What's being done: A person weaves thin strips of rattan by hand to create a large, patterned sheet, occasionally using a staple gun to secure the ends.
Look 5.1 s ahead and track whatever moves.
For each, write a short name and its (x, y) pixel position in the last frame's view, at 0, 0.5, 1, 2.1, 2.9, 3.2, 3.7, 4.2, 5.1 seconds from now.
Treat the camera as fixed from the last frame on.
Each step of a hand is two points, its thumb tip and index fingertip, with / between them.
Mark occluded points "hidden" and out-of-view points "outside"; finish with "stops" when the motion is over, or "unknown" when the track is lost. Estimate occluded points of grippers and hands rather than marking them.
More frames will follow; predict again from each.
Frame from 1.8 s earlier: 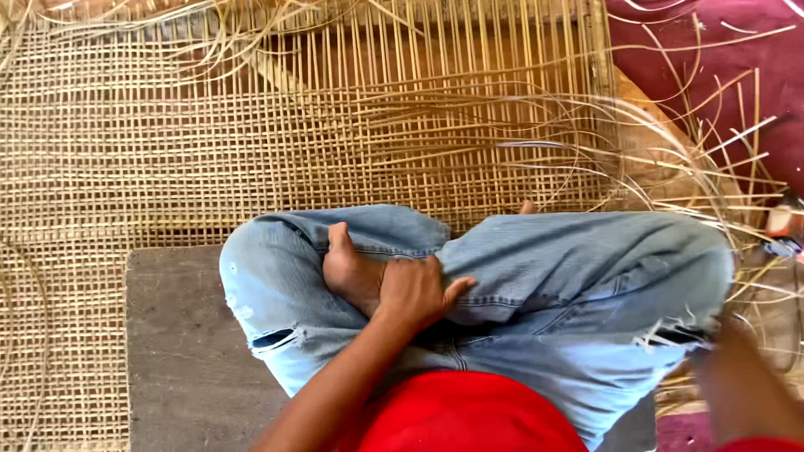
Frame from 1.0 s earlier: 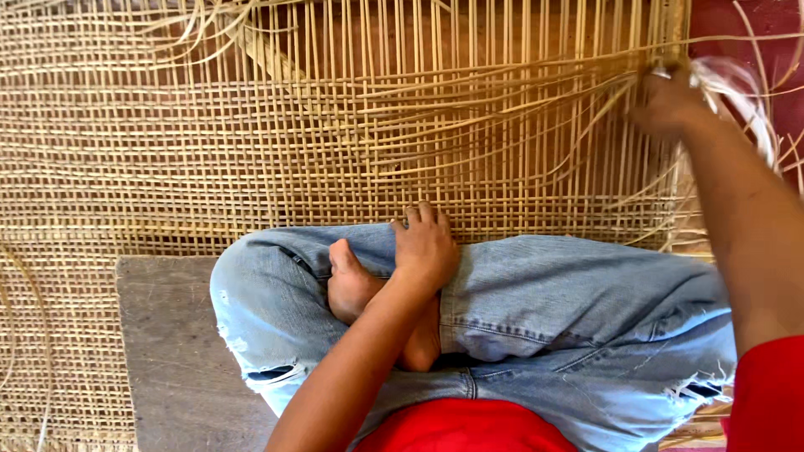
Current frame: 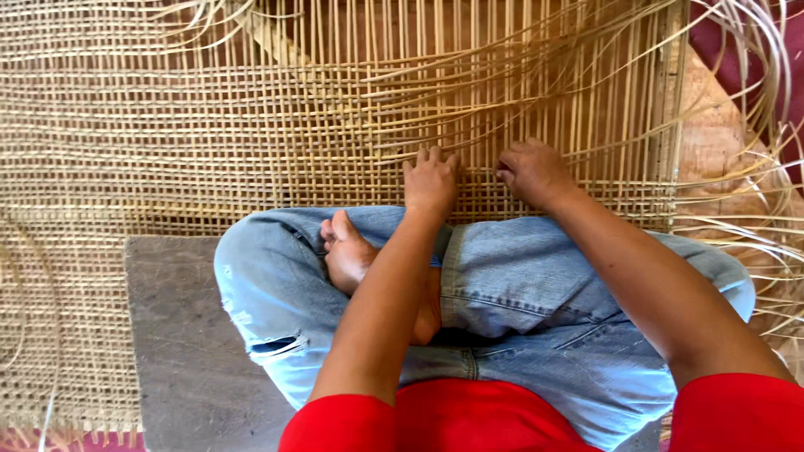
thin rattan strip: (590, 149) (546, 161) (572, 164) (575, 160) (568, 161) (572, 160) (581, 157) (673, 160) (573, 168)
left hand: (448, 173)/(457, 163) (414, 166)/(410, 154) (436, 203)/(440, 192) (491, 201)/(495, 185) (501, 192)/(498, 187) (515, 185)/(513, 179) (520, 189)/(520, 178) (615, 160)/(597, 173) (536, 182)/(529, 177)
right hand: (503, 176)/(508, 169) (439, 178)/(440, 167) (623, 190)/(621, 170) (571, 177)/(570, 171) (563, 187)/(564, 182) (582, 174)/(584, 166) (595, 174)/(602, 180) (778, 131)/(755, 154) (578, 166)/(573, 169)

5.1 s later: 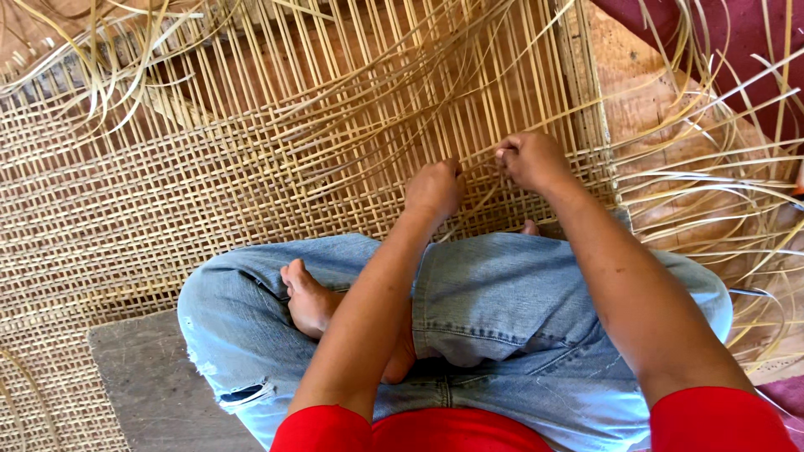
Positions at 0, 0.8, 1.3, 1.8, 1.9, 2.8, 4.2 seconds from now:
thin rattan strip: (496, 159) (501, 157) (512, 161) (526, 151) (525, 150) (528, 148) (538, 144)
left hand: (464, 181)/(459, 177) (468, 180)/(461, 182) (465, 172)/(455, 172) (476, 170)/(464, 174) (476, 171)/(463, 175) (466, 167)/(458, 171) (483, 160)/(478, 163)
right hand: (499, 156)/(496, 160) (509, 153)/(513, 155) (530, 145)/(531, 149) (547, 142)/(545, 146) (548, 143)/(549, 144) (557, 137)/(562, 130) (588, 133)/(589, 128)

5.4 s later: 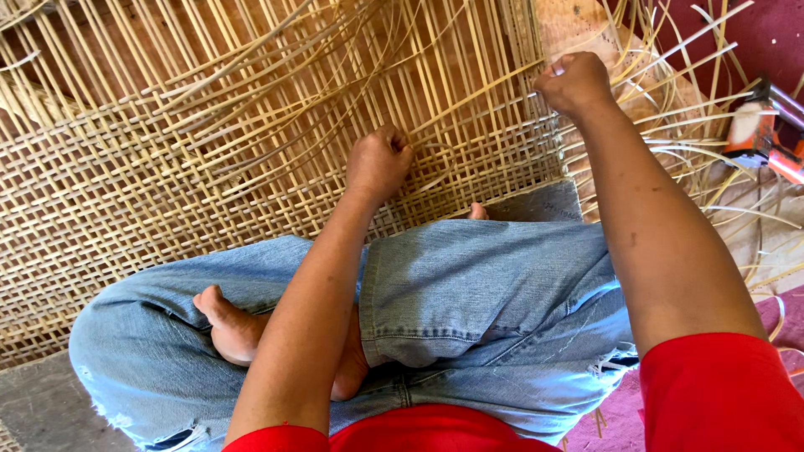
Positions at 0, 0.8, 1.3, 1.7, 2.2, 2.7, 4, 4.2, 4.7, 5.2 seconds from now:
thin rattan strip: (477, 117) (473, 116) (482, 108) (502, 105) (497, 108) (507, 104) (448, 144) stops
thin rattan strip: (481, 92) (481, 92) (481, 92) (481, 92) (481, 92) (481, 92) (481, 92) (447, 112) (445, 130) (451, 130)
left hand: (407, 152)/(404, 155) (407, 141)/(408, 145) (415, 135)/(415, 139) (442, 146)/(441, 146) (456, 159)/(456, 156) (448, 156)/(438, 134) (399, 169)/(396, 140) (384, 165)/(376, 147) (386, 159)/(381, 152) (391, 161)/(387, 155)
right hand: (536, 83)/(544, 83) (530, 88)/(541, 88) (537, 84)/(551, 84) (605, 80)/(619, 73) (600, 94)/(601, 96) (555, 87)/(563, 84) (551, 90)/(554, 80) (471, 103)/(471, 91) (461, 122)/(474, 128) (475, 123)/(490, 128)

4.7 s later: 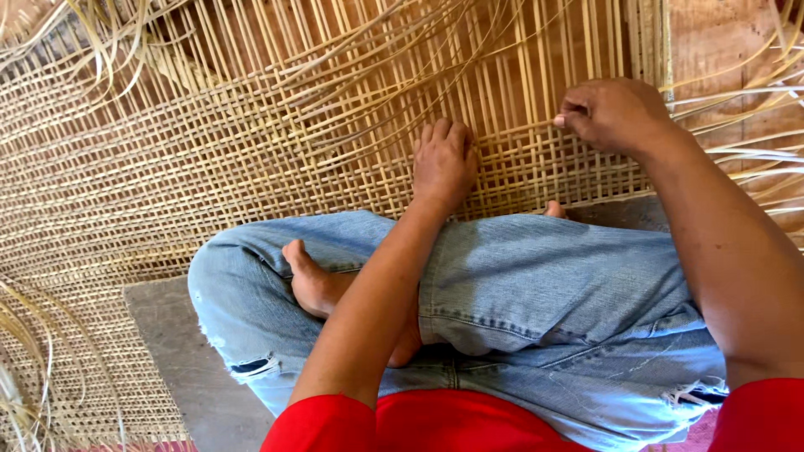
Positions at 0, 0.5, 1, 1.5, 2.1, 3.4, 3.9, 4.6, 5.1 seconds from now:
thin rattan strip: (538, 126) (544, 126) (588, 97) (510, 121) (497, 123) (521, 113) (529, 112) (531, 111) (535, 106)
left hand: (470, 150)/(466, 142) (475, 152)/(472, 146) (496, 116)/(498, 140) (460, 147)/(462, 154) (446, 145)/(440, 146) (456, 142)/(456, 141) (460, 140)/(461, 141) stops
right hand: (558, 118)/(571, 126) (573, 121)/(589, 127) (739, 21)/(733, 51) (548, 107)/(543, 121) (515, 120)/(513, 119) (556, 104)/(558, 104) (575, 98)/(576, 98) (604, 92)/(601, 95) (613, 85)/(612, 85)

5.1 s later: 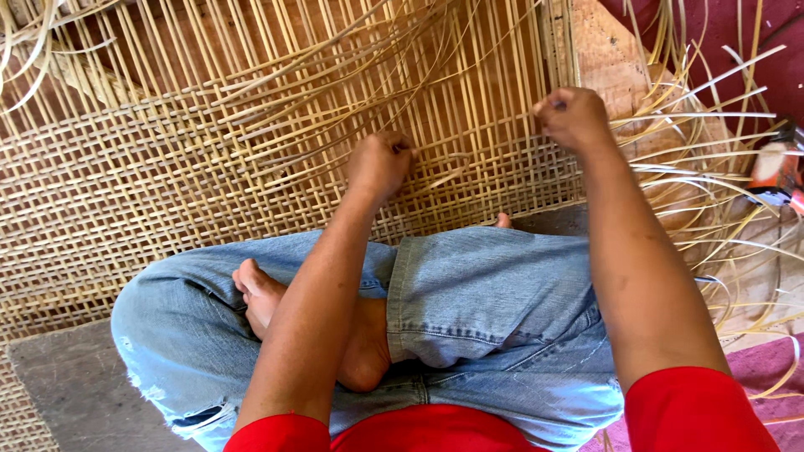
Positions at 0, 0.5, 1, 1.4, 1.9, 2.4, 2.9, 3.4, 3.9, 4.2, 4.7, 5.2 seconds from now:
thin rattan strip: (480, 127) (485, 127) (487, 124) (487, 127) (499, 122) (492, 122) (495, 121) (529, 117) (525, 118) (530, 122) (566, 109) (564, 113)
left hand: (412, 153)/(414, 156) (414, 150)/(411, 159) (412, 154)/(410, 162) (407, 154)/(409, 161) (434, 147)/(428, 153) (414, 150)/(408, 158) (410, 148)/(412, 155) (468, 149)/(479, 157) (467, 154)/(476, 148) (490, 155)/(487, 134) (527, 137)/(545, 112) (534, 132)/(542, 111)
right hand: (539, 111)/(538, 111) (545, 105)/(553, 105) (552, 107)/(567, 110) (558, 109)/(567, 108) (580, 98)/(581, 98) (575, 97)/(579, 98) (575, 96)/(584, 97) (671, 111)/(669, 95) (672, 111)/(670, 116) (638, 89)/(636, 83) (607, 81)/(610, 65) (604, 87)/(603, 107)

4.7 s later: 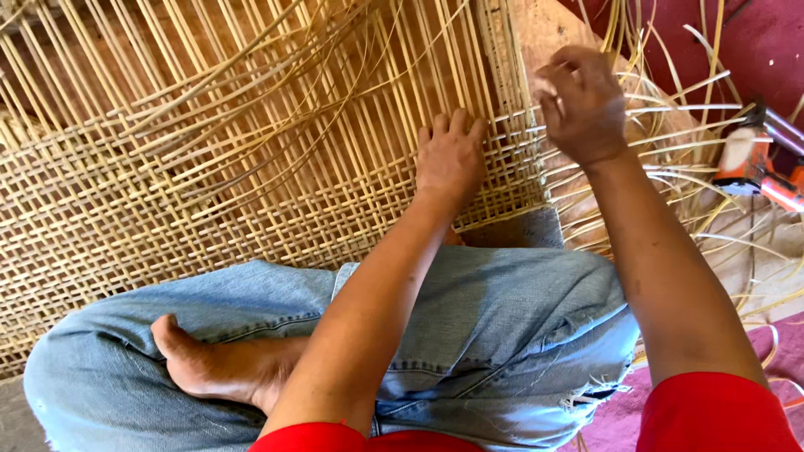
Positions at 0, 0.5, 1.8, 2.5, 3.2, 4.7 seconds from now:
thin rattan strip: (505, 117) (508, 118) (509, 132) (508, 130) (392, 175) (392, 175)
left hand: (466, 149)/(485, 119) (474, 142)/(483, 118) (477, 147)/(483, 136) (481, 145)/(484, 137) (356, 187)/(352, 176) (214, 239)/(225, 232)
right hand: (545, 85)/(545, 68) (548, 88)/(549, 109) (537, 105)/(556, 124) (541, 100)/(558, 121) (420, 156)/(425, 154) (268, 229)/(269, 216)

